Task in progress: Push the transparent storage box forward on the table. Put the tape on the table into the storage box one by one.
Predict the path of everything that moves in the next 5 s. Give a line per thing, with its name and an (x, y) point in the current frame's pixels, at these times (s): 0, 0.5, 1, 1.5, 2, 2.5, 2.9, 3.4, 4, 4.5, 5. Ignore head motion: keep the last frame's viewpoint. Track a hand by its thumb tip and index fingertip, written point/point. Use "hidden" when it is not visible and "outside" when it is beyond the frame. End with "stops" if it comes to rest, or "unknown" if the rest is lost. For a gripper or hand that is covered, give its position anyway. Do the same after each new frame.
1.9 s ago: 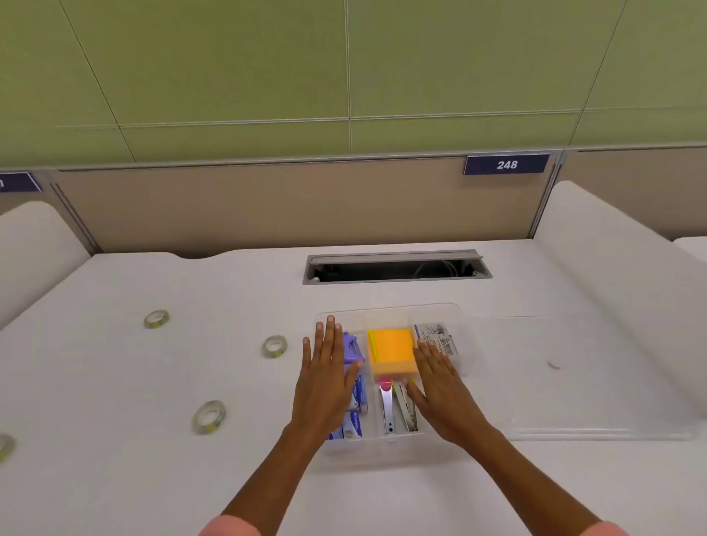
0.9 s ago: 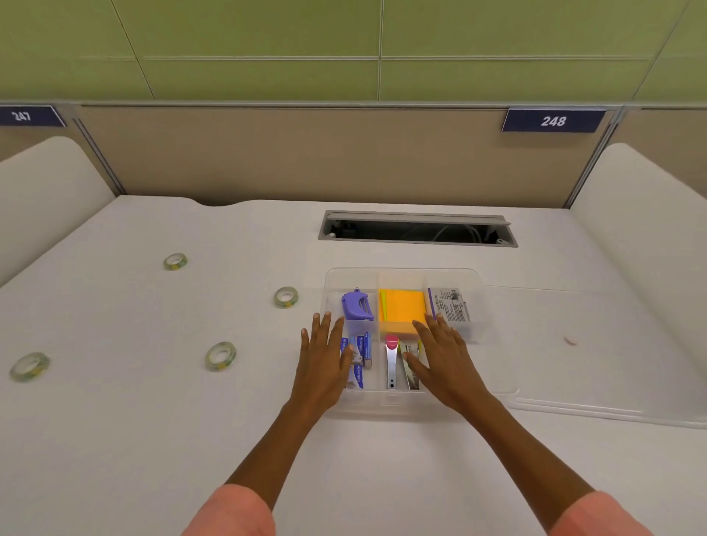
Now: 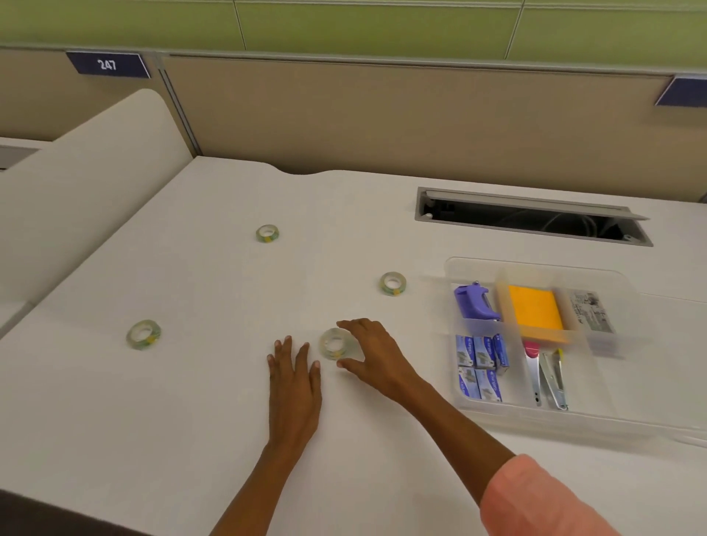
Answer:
clear tape roll: (335, 343) (345, 340) (495, 313) (610, 364) (595, 364) stops
clear tape roll: (392, 283) (392, 283) (392, 283) (392, 283) (392, 283) (392, 283) (392, 283) (394, 283) (463, 287) (622, 375) (611, 405)
left hand: (313, 363)/(302, 341) (329, 364)/(311, 340) (437, 340)/(422, 310) (518, 352)/(497, 313) (524, 355)/(497, 316) (495, 325)/(487, 301) (390, 295)/(373, 272) (408, 292)/(385, 273) (489, 307)/(471, 274) (633, 395)/(629, 352) (608, 412)/(613, 382)
right hand: (338, 360)/(339, 323) (338, 355)/(350, 311) (497, 336)/(512, 296) (604, 381)/(616, 356) (592, 375)/(604, 358) (608, 363)/(619, 342) (468, 334)/(474, 307) (425, 350)/(432, 318) (536, 344)/(539, 318) (679, 371)/(669, 346) (674, 381)/(652, 356)

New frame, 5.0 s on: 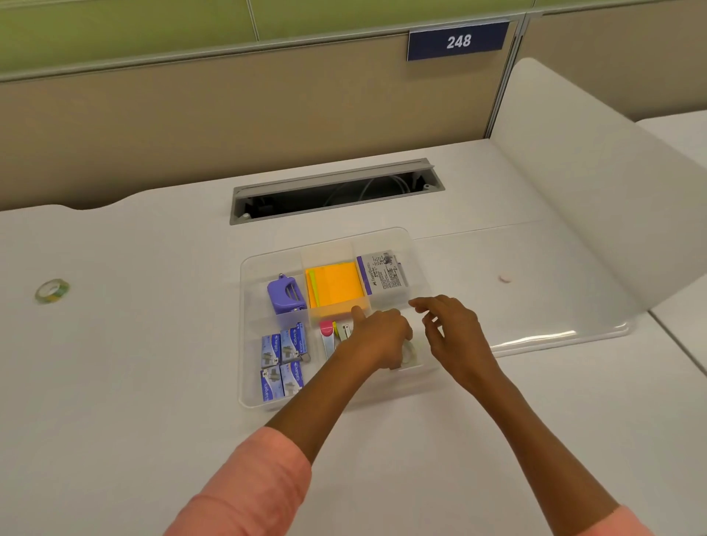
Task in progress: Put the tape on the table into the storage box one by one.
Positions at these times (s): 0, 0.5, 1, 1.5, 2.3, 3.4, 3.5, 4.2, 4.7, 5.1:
clear tape roll: (51, 291) (51, 291) (51, 291) (51, 291) (51, 291) (116, 268) (154, 256) (408, 295) (411, 311) (412, 317)
left hand: (397, 362)/(405, 331) (400, 360)/(405, 330) (350, 330)/(357, 310) (222, 326)/(219, 302) (30, 383)/(20, 369) (130, 326)/(119, 307) (162, 315)/(149, 295) (309, 335)/(298, 312) stops
right hand: (430, 318)/(413, 300) (420, 344)/(401, 301) (428, 341)/(397, 307) (266, 310)/(257, 290) (53, 313)/(49, 295) (110, 282)/(122, 268) (141, 272)/(152, 259) (404, 318)/(406, 281) (411, 328)/(411, 291) (422, 335)/(422, 316)

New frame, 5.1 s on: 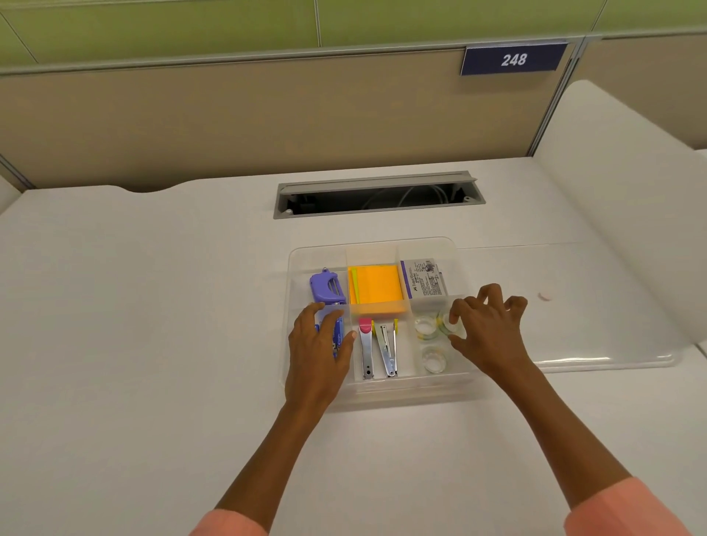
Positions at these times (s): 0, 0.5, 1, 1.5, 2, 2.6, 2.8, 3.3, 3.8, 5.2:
clear tape roll: outside outside outside outside outside (73, 350) (171, 314) (420, 328) (458, 351) (437, 361)
left hand: (352, 332)/(338, 307) (353, 331)/(340, 309) (312, 331)/(302, 309) (59, 397)/(41, 383) outside (90, 357)/(59, 342) (187, 324)/(160, 300) (431, 351)/(424, 309) (467, 363)/(464, 330) (433, 346)/(435, 336)
right hand: (459, 342)/(460, 323) (456, 337)/(442, 310) (365, 314)/(356, 294) (121, 370)/(107, 353) (108, 404)/(91, 379) (155, 373)/(140, 345) (222, 350)/(211, 317) (444, 313)/(441, 290) (469, 339)/(464, 317) (468, 348)/(451, 339)

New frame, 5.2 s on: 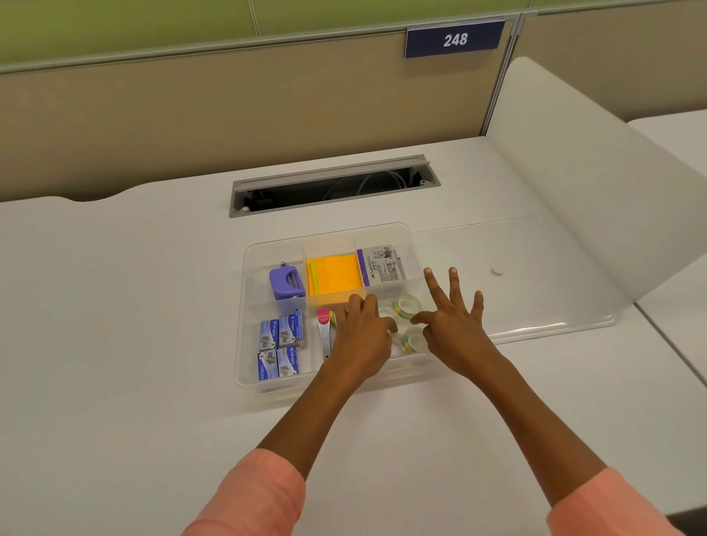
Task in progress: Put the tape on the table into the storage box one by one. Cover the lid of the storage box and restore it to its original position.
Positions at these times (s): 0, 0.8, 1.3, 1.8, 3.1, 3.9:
transparent box lid: (505, 276) (505, 276) (505, 276) (505, 276) (349, 198) (351, 284)
left hand: (390, 329)/(393, 319) (388, 327)/(384, 320) (386, 323)/(388, 316) (371, 320)/(378, 307) (216, 264)/(226, 261) (235, 354)/(228, 342)
right hand: (424, 328)/(409, 321) (433, 314)/(417, 298) (445, 342)/(461, 330) (471, 331)/(458, 314) (438, 257)/(453, 240) (438, 317)/(444, 307)

